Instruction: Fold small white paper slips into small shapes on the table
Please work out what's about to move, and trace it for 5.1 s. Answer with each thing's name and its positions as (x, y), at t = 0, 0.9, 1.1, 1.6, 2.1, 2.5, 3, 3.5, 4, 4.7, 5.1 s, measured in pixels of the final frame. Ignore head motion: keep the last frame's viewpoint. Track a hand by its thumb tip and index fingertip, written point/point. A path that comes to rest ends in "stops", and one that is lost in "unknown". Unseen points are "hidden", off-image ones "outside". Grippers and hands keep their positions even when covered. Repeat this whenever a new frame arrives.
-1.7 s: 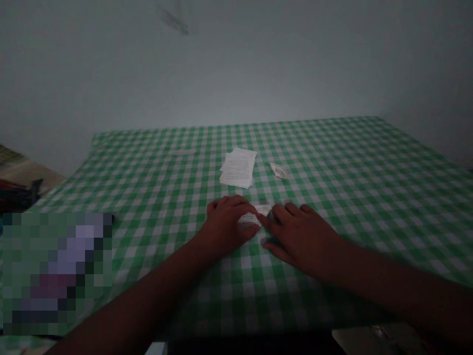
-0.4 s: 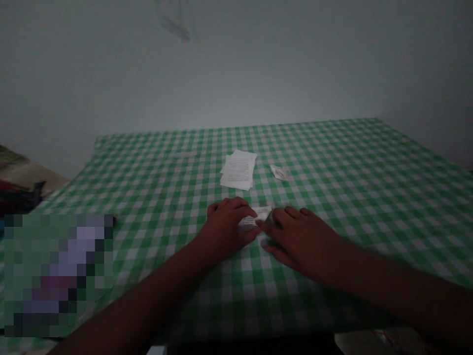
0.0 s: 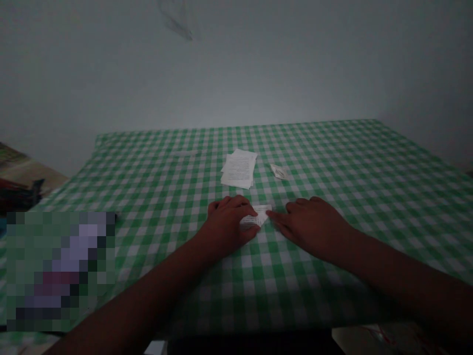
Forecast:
left hand: (256, 229)/(257, 217) (254, 228)/(257, 217) (254, 227)/(259, 216) (254, 228)/(260, 220) (256, 227)/(259, 226) (255, 228)/(261, 225) (257, 228)/(262, 221) (255, 241)/(263, 233) (254, 254)/(265, 237) (254, 253)/(263, 237) (253, 254)/(265, 240)
right hand: (277, 224)/(270, 216) (269, 214)/(273, 207) (272, 208)/(276, 203) (272, 205)/(278, 201) (265, 223)/(271, 217) (265, 226)/(272, 221) (272, 205)/(280, 202) (271, 209)/(279, 206) (265, 227)/(272, 220) (271, 210)/(280, 207) (265, 223)/(274, 219)

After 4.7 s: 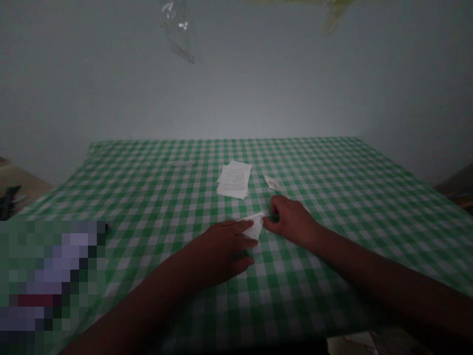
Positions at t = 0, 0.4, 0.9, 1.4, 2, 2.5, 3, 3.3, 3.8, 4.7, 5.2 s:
left hand: (250, 263)/(259, 246) (248, 264)/(260, 250) (247, 262)/(259, 249) (239, 248)/(252, 247) (233, 247)/(246, 234) (234, 234)/(246, 235) (244, 240)/(244, 239) (249, 232)/(247, 233) (249, 233)/(248, 232) (247, 240)/(247, 233) (249, 241)/(250, 234)
right hand: (266, 219)/(274, 216) (260, 233)/(269, 228) (262, 230)/(271, 225) (267, 218)/(266, 219) (263, 241)/(254, 238) (264, 243)/(254, 239) (269, 249)/(253, 246) (270, 252)/(254, 249) (271, 250)/(255, 248) (269, 252)/(253, 248) (267, 238)/(247, 231)

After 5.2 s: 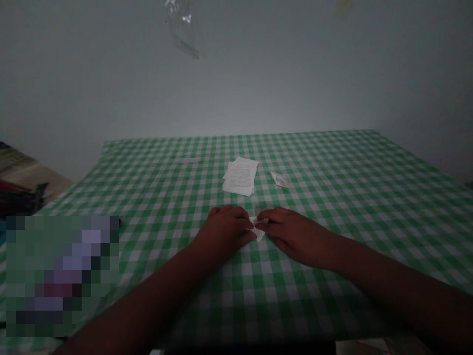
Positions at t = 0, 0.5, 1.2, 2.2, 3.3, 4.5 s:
right hand: (273, 236)/(253, 229) (260, 236)/(255, 232) (261, 240)/(254, 228) (268, 237)/(251, 228) (263, 234)/(251, 230) (257, 239)/(252, 229)

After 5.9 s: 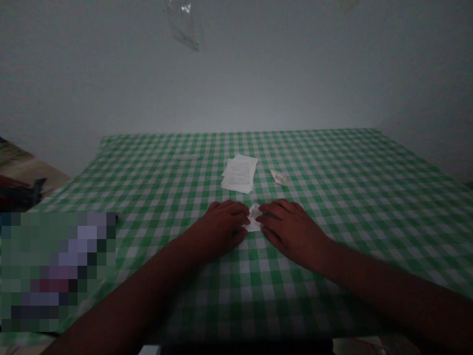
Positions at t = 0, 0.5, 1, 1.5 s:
small folded white paper slip: (253, 219) (255, 231) (257, 233) (257, 234)
left hand: (244, 231)/(252, 226) (243, 240)/(259, 230) (246, 244)/(260, 231) (248, 247)/(261, 232)
right hand: (264, 228)/(255, 221) (264, 219)/(260, 211) (263, 233)/(261, 221) (267, 228)/(269, 220)

